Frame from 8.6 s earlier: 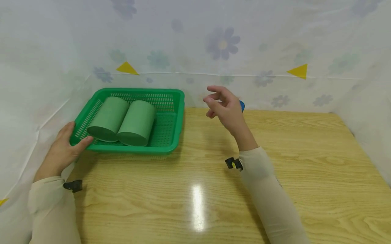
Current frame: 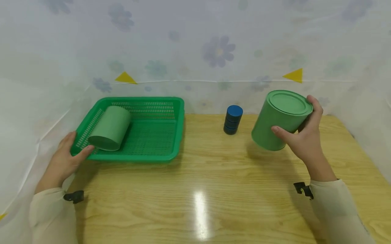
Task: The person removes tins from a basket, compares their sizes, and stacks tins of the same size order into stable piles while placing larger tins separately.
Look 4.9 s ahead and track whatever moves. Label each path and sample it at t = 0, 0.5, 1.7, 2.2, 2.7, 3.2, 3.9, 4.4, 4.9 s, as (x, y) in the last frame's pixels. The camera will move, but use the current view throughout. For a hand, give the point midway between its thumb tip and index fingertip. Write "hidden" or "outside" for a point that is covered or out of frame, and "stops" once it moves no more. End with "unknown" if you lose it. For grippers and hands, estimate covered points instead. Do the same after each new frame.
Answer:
large green tin: (280, 120) (288, 123) (286, 124) (288, 123) (285, 125) stops
right hand: (292, 112) (299, 114) (298, 118) (300, 117) (303, 114) (301, 108) (277, 102) (260, 98) (239, 93)

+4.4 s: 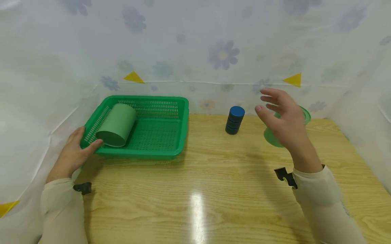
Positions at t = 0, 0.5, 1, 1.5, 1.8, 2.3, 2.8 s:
right hand: (261, 99) (241, 94) (218, 93) (198, 92) (182, 91) (159, 88) (142, 88)

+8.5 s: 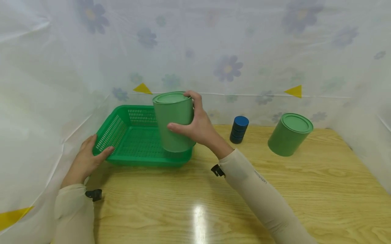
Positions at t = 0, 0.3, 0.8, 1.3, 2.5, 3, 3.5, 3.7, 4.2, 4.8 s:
large green tin: (175, 122) (184, 127) (202, 137) (226, 145) (282, 161) (296, 167) (300, 165) (300, 164) (302, 161) (304, 163)
right hand: (178, 109) (188, 113) (208, 125) (233, 138) (294, 158) (310, 168) (314, 167) (314, 167) (317, 165) (321, 166)

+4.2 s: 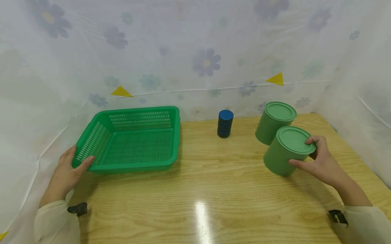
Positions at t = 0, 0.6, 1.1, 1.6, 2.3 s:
right hand: (302, 153) (306, 153) (308, 153) (305, 151) (302, 139)

